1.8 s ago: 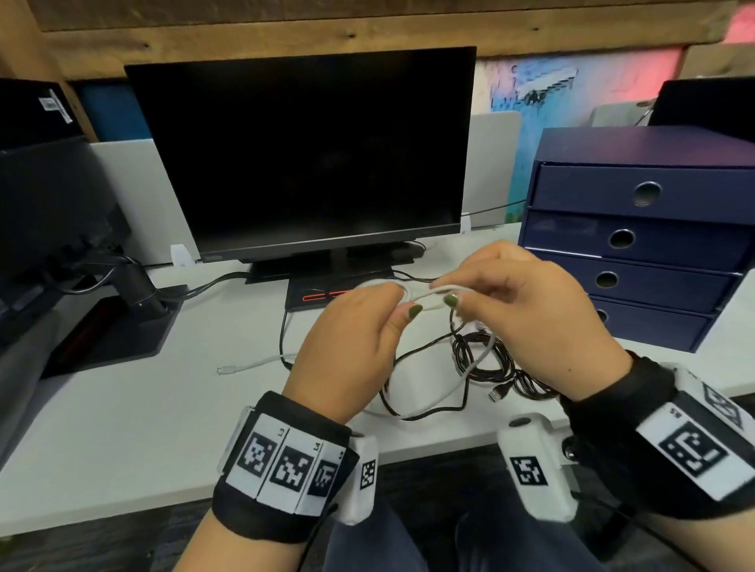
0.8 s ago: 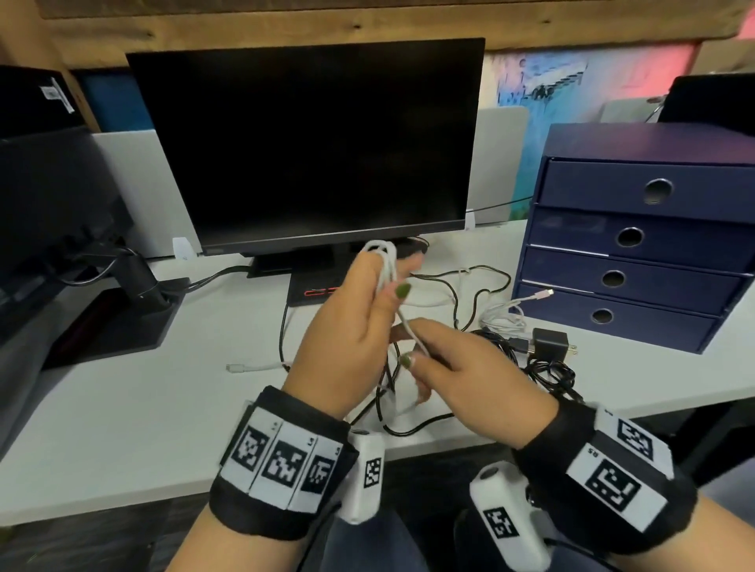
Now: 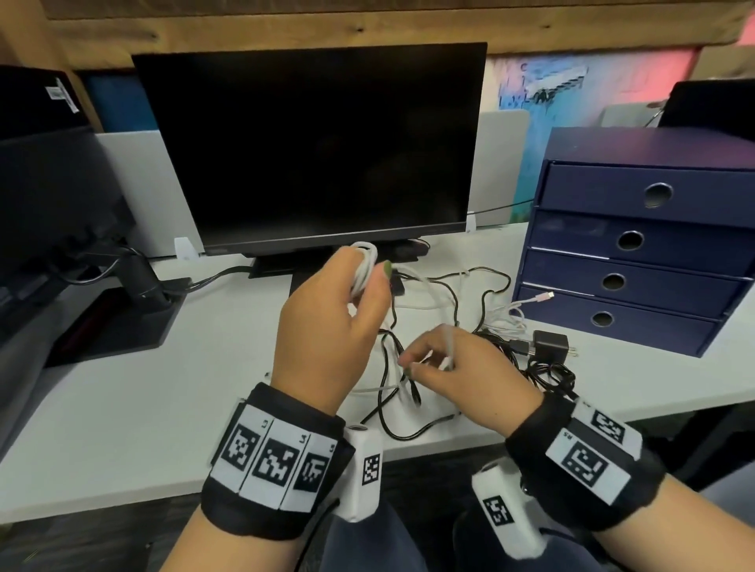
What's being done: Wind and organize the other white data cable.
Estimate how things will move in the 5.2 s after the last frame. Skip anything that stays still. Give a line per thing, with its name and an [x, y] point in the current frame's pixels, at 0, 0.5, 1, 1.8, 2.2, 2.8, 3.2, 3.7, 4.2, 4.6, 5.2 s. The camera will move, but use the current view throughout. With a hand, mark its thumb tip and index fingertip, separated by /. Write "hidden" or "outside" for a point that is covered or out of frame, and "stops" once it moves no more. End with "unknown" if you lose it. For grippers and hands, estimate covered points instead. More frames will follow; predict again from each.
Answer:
white data cable: [363, 269] [361, 281] [448, 328] [427, 320] [427, 319] [432, 317] [455, 318] [471, 301] [464, 298] [454, 298] [433, 315]
left hand: [385, 263]/[374, 301] [380, 266]/[363, 306] [447, 310]/[462, 339] [413, 291]/[420, 330] [409, 294]/[425, 330] [416, 300]/[438, 284] [433, 301]/[446, 288] [464, 309]/[453, 310] [461, 311]/[457, 311] [442, 307]/[439, 305] [412, 305]/[420, 280]
right hand: [405, 365]/[395, 364] [443, 315]/[455, 252] [470, 328]/[431, 266] [442, 319]/[424, 308] [438, 325]/[433, 293] [446, 327]/[433, 288] [435, 336]/[441, 294] [472, 298]/[514, 318] [474, 297]/[486, 309] [462, 309]/[475, 317] [464, 330]/[462, 356]

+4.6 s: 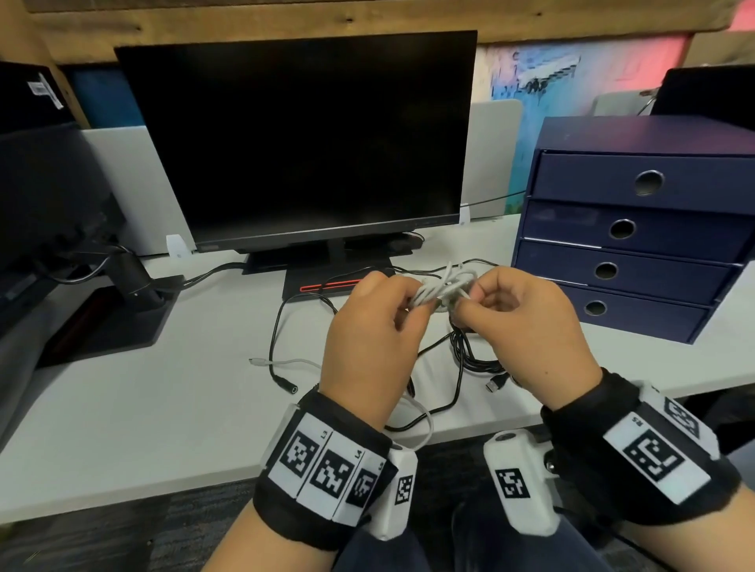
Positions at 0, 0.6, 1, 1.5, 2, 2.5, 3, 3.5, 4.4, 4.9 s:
white data cable: [445, 289] [423, 307] [420, 298] [397, 291] [425, 293] [424, 305] [435, 313] stops
left hand: [432, 298]/[430, 296] [403, 297]/[411, 272] [396, 296]/[418, 244] [376, 286]/[382, 245] [404, 289]/[426, 259] [396, 286]/[409, 243] [405, 295]/[421, 262] [396, 283]/[417, 273] [404, 292]/[406, 284] [406, 290]/[408, 282]
right hand: [453, 300]/[466, 308] [455, 321]/[453, 346] [460, 287]/[487, 344] [456, 300]/[442, 310] [451, 313]/[431, 306] [436, 309]/[419, 317] [456, 308]/[444, 337] [452, 296]/[436, 325] [457, 293]/[438, 290] [458, 304]/[438, 294]

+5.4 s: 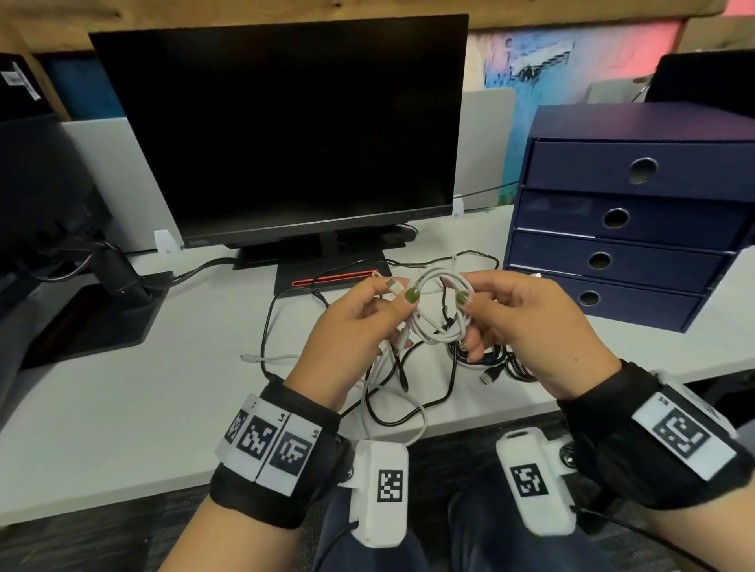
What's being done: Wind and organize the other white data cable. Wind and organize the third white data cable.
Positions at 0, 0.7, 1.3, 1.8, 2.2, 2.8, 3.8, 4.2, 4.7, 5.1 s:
white data cable: [440, 307] [602, 327] [576, 331] stops
white data cable: [383, 390] [383, 390] [383, 390] [377, 392] [356, 375] [373, 342] hidden hidden [397, 159] [448, 228]
long black cable: [401, 359] [401, 359] [401, 359] [401, 359] [381, 329] [387, 329] [414, 328] [423, 327] stops
left hand: [412, 291]/[417, 289] [391, 361]/[411, 363] [379, 369]/[399, 370] [362, 393]/[358, 371] [347, 317]/[358, 300] [381, 280]/[400, 271] unknown
right hand: [462, 296]/[442, 284] [629, 318]/[619, 319] [602, 335]/[605, 324] [423, 361]/[404, 356] [390, 387]/[390, 339] [350, 383]/[353, 377] unknown

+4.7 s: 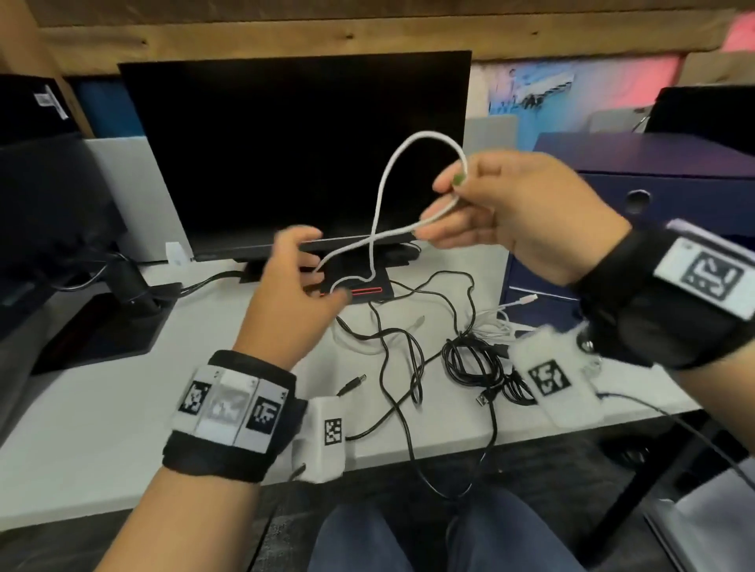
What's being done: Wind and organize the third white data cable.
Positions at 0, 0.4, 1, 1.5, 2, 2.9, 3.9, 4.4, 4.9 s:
white data cable: [395, 195] [442, 258] [427, 290] [375, 308] [382, 317] [422, 294] [434, 313] [375, 294] [370, 291]
left hand: [348, 288]/[326, 239] [382, 303]/[396, 316] [403, 306]/[428, 332] [372, 289]/[382, 246] [384, 288]/[394, 257] [421, 291]/[450, 291] [405, 310]/[432, 323] [364, 273]/[398, 284] [386, 298]/[389, 310]
right hand: [461, 185]/[438, 189] [510, 278]/[483, 238] [465, 268]/[451, 277] [379, 363]/[358, 335] [379, 383]/[422, 407] [434, 287]/[404, 301] [431, 291]/[427, 284] [396, 324]/[371, 331] [411, 358]/[376, 350]

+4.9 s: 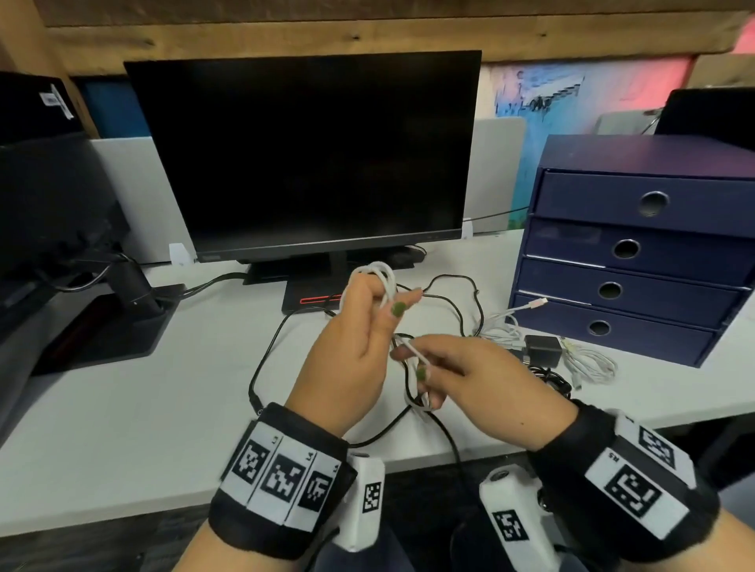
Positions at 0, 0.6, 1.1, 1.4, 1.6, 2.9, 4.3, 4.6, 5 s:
white data cable: [380, 292] [430, 319] [328, 265] [340, 235] [376, 253] [423, 333] [439, 361] [440, 364] [436, 347]
left hand: [397, 299]/[400, 312] [397, 310]/[416, 342] [311, 253]/[338, 242] [322, 253]/[344, 283] [346, 270]/[356, 308] [412, 310]/[436, 344] [419, 328]/[422, 351] [422, 323]/[421, 356] [418, 312]/[413, 333]
right hand: [421, 362]/[385, 353] [431, 298]/[425, 292] [405, 369]/[380, 359] [447, 330]/[422, 313] [502, 264]/[462, 253] [459, 318]/[432, 321] [445, 360]/[440, 319] [436, 369]/[430, 344] [449, 333]/[439, 320]

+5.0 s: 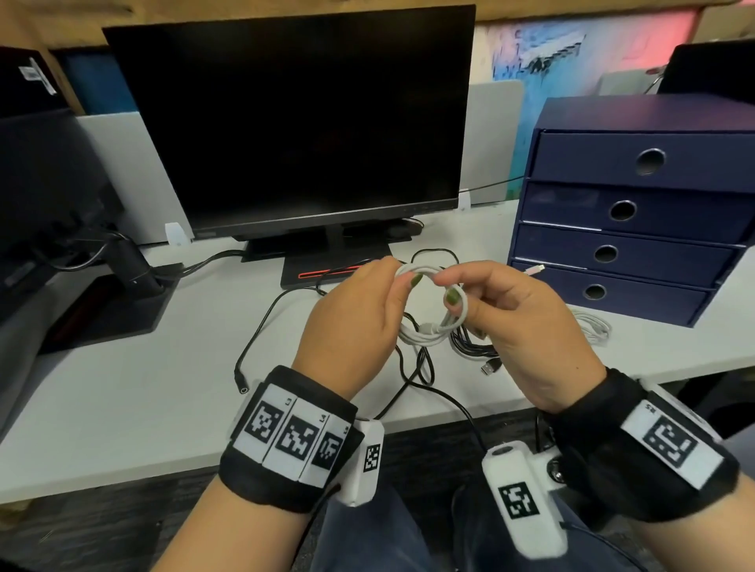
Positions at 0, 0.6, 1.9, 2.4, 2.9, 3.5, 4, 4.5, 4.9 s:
white data cable: [429, 307] [417, 290] [430, 297] [430, 294] [448, 300] [438, 297] [503, 301] [559, 300] [547, 303]
long black cable: [418, 368] [418, 368] [418, 368] [418, 368] [418, 368] [418, 368] [418, 368] [430, 335] [412, 321]
left hand: [412, 273]/[407, 295] [400, 267]/[387, 288] [411, 273]/[409, 296] [407, 275]/[409, 292] [422, 275]/[436, 278] [417, 281]/[417, 267] [427, 325]/[434, 315] [447, 415]/[449, 372] [419, 351]/[409, 346]
right hand: [442, 292]/[432, 279] [443, 292]/[438, 290] [440, 296]/[439, 275] [444, 301]/[458, 267] [466, 302]/[461, 239] [460, 298]/[442, 261] [527, 305]/[513, 300] [577, 308]/[582, 300] [561, 315]/[574, 296]

